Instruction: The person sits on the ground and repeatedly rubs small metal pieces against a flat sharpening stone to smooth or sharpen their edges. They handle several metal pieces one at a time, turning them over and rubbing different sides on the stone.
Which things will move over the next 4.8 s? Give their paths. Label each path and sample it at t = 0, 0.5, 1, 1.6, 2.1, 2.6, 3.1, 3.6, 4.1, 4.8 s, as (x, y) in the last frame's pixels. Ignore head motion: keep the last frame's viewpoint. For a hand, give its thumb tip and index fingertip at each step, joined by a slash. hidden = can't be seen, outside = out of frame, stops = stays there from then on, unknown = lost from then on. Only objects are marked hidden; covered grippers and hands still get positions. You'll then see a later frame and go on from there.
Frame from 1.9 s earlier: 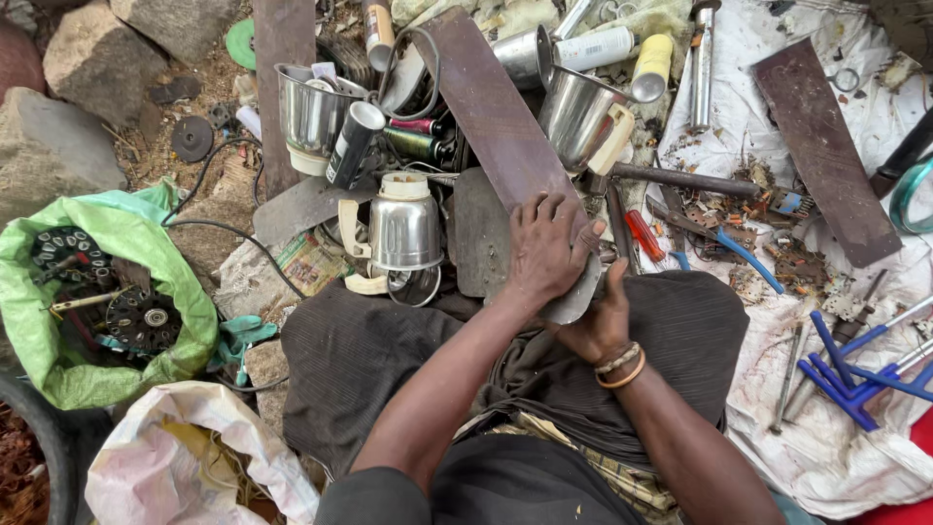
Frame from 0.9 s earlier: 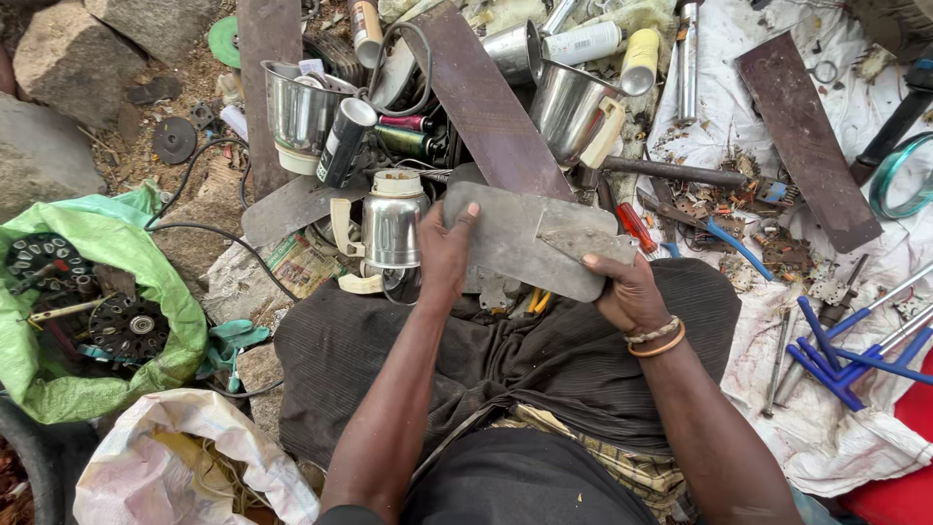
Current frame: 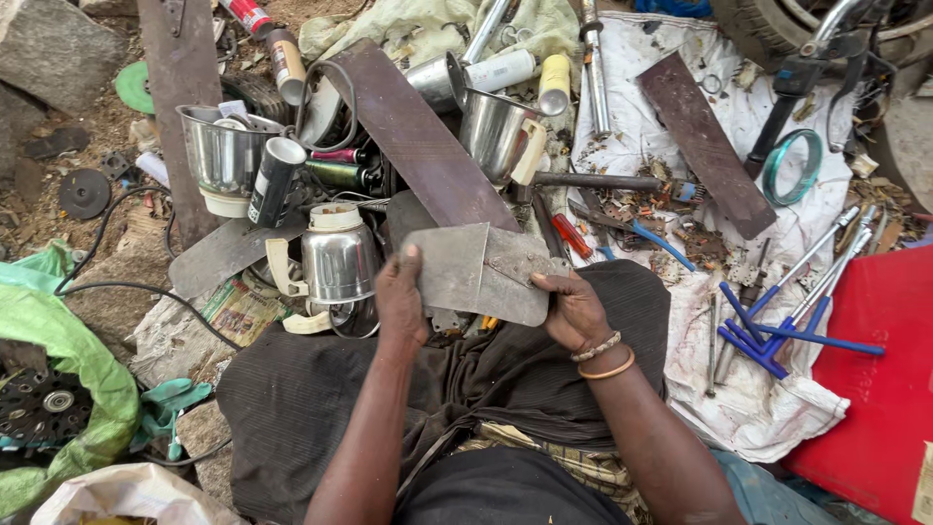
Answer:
grey fan blade with bracket: (481, 273) (522, 258) (549, 280) (544, 280) (475, 353) (455, 314) (460, 296) (445, 334) (460, 301) (436, 302)
rounded grey blade tip piece: hidden hidden (450, 262) (573, 222) stops
left hand: (417, 252)/(429, 253) (490, 279)/(487, 270) (433, 268)/(451, 275) (526, 284)/(514, 271) (436, 287)/(477, 308) (403, 230)/(436, 263) (477, 312)/(437, 256) (417, 311)/(429, 303) (416, 294)/(423, 273) (398, 287)/(413, 293)
right hand: (537, 274)/(518, 265) (531, 280)/(535, 255) (561, 306)/(554, 286) (564, 310)/(584, 246) (484, 356)/(484, 323) (451, 327)/(454, 303) (456, 329)/(457, 308) (480, 345)/(454, 325) (457, 332)/(459, 319) (451, 327)/(446, 316)

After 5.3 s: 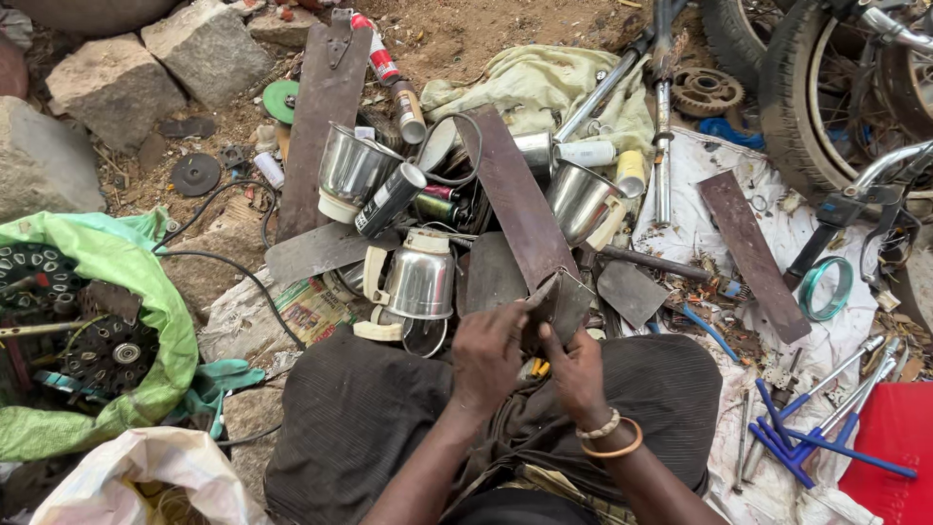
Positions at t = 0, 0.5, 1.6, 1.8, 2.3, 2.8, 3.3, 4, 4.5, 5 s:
grey fan blade with bracket: (560, 306) (558, 325) (628, 351) (681, 343) (579, 324) (544, 312) (578, 310) hidden hidden hidden
small grey metal sheet piece: hidden hidden (560, 272) (625, 275) (634, 295) stops
left hand: (517, 317)/(514, 305) (518, 337)/(514, 327) (564, 280)/(572, 296) (621, 279)/(594, 276) (568, 307)/(577, 302) (546, 304)/(527, 340) (582, 297)/(577, 297) (594, 324)/(601, 265) (587, 309)/(600, 280) (576, 292)/(583, 254)
right hand: (543, 328)/(536, 317) (542, 345)/(540, 336) (623, 353)/(630, 335) (666, 351)/(666, 336) (578, 327)/(595, 291) (572, 319)/(543, 312) (592, 314)/(568, 305) (626, 306)/(597, 301) (570, 300)/(559, 298) (578, 295)/(566, 289)

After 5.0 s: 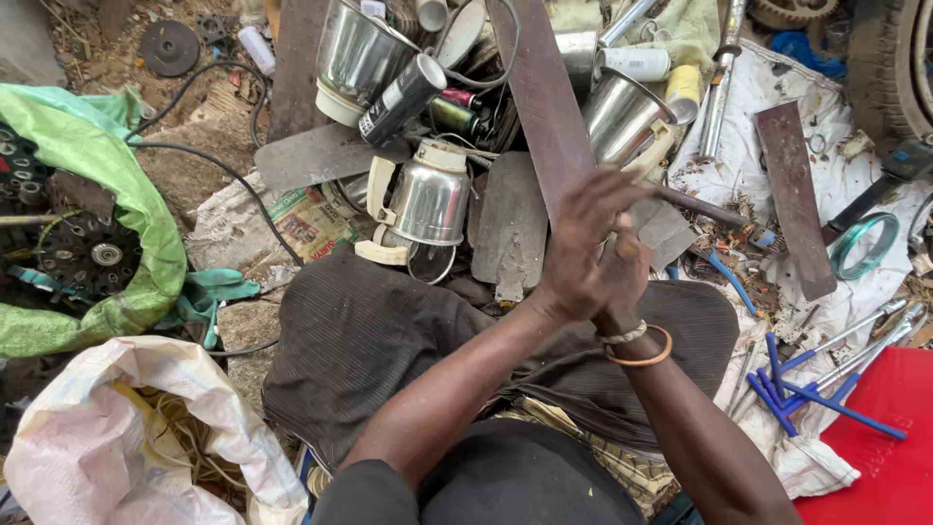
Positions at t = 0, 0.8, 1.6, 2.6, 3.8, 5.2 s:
grey fan blade with bracket: hidden (617, 268) (682, 249) (728, 257) hidden hidden
long maroon fan blade: (542, 102) (542, 102) (542, 102) (542, 102) (537, 114) (428, 251)
left hand: (632, 243)/(643, 196) (609, 199)/(634, 183) (651, 177)/(691, 174) (695, 250)/(689, 232) (370, 199)/(362, 190) (494, 236)/(534, 254)
right hand: (614, 239)/(599, 230) (635, 234)/(616, 248) (705, 221)/(688, 222) (740, 244)/(731, 248) (517, 253)/(573, 203) (559, 437)/(570, 374)

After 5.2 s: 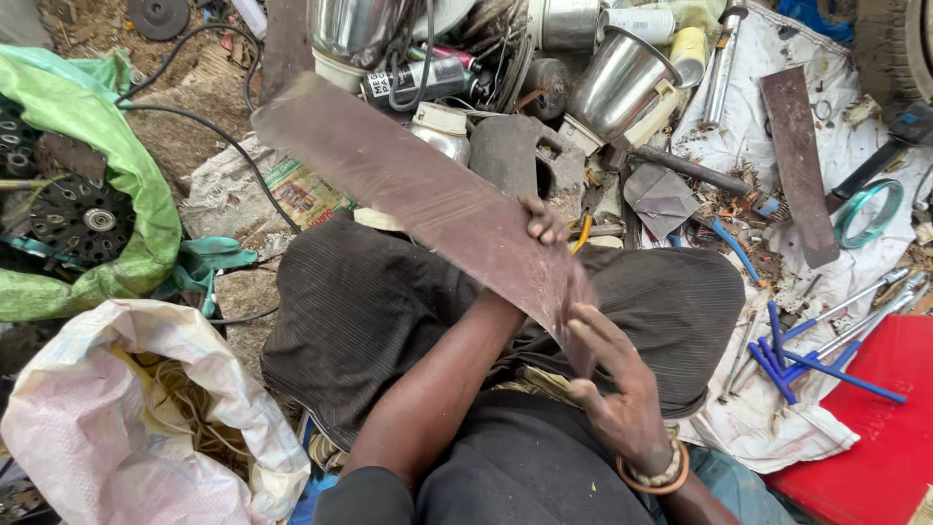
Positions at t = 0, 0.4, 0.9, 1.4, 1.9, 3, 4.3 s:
long maroon fan blade: (430, 204) (379, 165) (711, 287) (745, 361) (738, 291) (745, 306) (770, 110)
left hand: (497, 190)/(538, 207) (503, 180)/(534, 198) (629, 227)/(582, 240) (646, 278)/(630, 232) (615, 305)/(610, 264) (640, 283)/(659, 256) (572, 187)/(599, 209)
right hand: (566, 385)/(576, 325) (591, 289)/(588, 268) (582, 263)/(566, 253) (630, 296)/(605, 277) (622, 265)/(599, 250) (580, 257)/(590, 234) (616, 280)/(613, 244)

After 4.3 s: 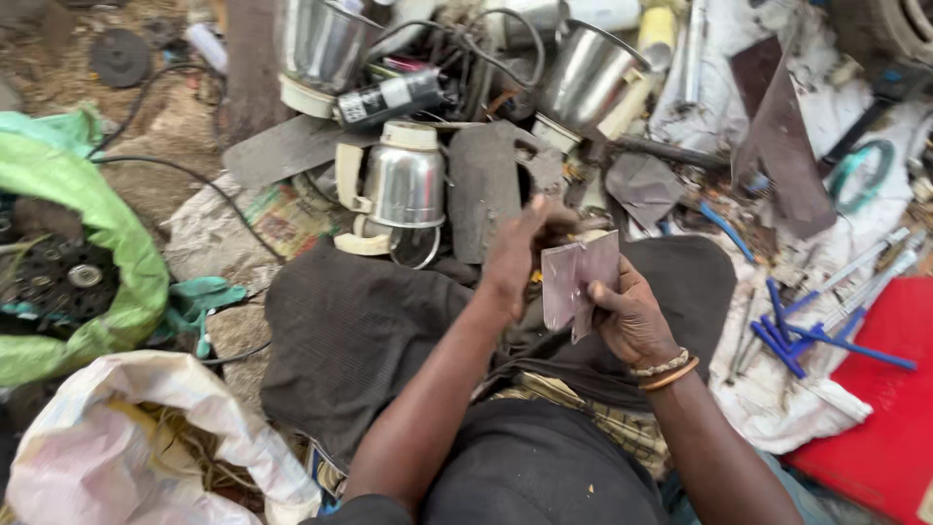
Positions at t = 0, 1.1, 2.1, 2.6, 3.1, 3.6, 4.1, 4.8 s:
maroon blade end with bracket: (580, 281) (556, 258) (532, 288) (633, 304) (602, 264) (598, 276) (596, 271) (592, 281)
left hand: (539, 200)/(569, 218) (555, 275)/(520, 219) (511, 274)/(519, 290) (611, 182)/(613, 179) (599, 218)/(578, 254) (589, 229)/(610, 202) (602, 254)/(620, 221) (598, 209)/(589, 193)
right hand: (593, 288)/(590, 249) (537, 290)/(537, 271) (535, 321)/(517, 287) (691, 299)/(608, 279) (639, 249)/(605, 276) (604, 262)/(581, 254) (602, 263)/(581, 255) (604, 242)/(578, 237)

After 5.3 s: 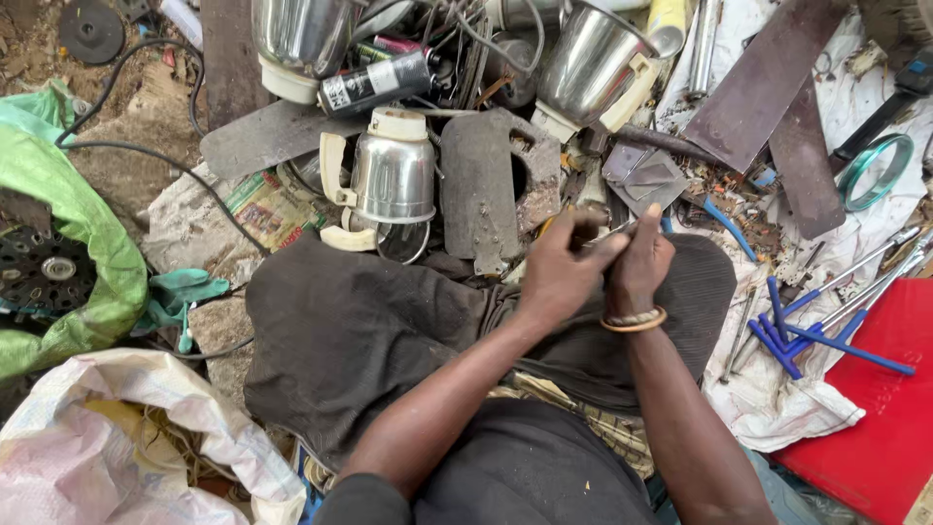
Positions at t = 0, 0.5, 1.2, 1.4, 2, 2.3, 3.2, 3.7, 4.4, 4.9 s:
grey fan blade with bracket: (478, 190) (478, 190) (478, 190) (478, 190) (478, 190) (478, 190) (493, 229) (565, 333) (586, 254) (524, 266)
maroon blade end with bracket: (612, 236) (745, 323) (453, 285) outside hidden hidden hidden hidden hidden hidden
left hand: (621, 244)/(596, 225) (675, 209)/(650, 198) (420, 288)/(426, 282) (19, 308)/outside (341, 220)/(339, 211) (325, 189)/(327, 187) (369, 205)/(439, 182) (529, 298)/(517, 311) (548, 249)/(528, 187) (424, 221)/(441, 219)
right hand: (640, 219)/(613, 245) (728, 276)/(726, 324) (475, 318)/(485, 274) (416, 344)/(421, 312) (482, 313)/(494, 290) (476, 246)/(494, 230) (523, 302)/(519, 280) (533, 291)/(531, 278) (576, 257)/(538, 233) (574, 319)/(557, 266)

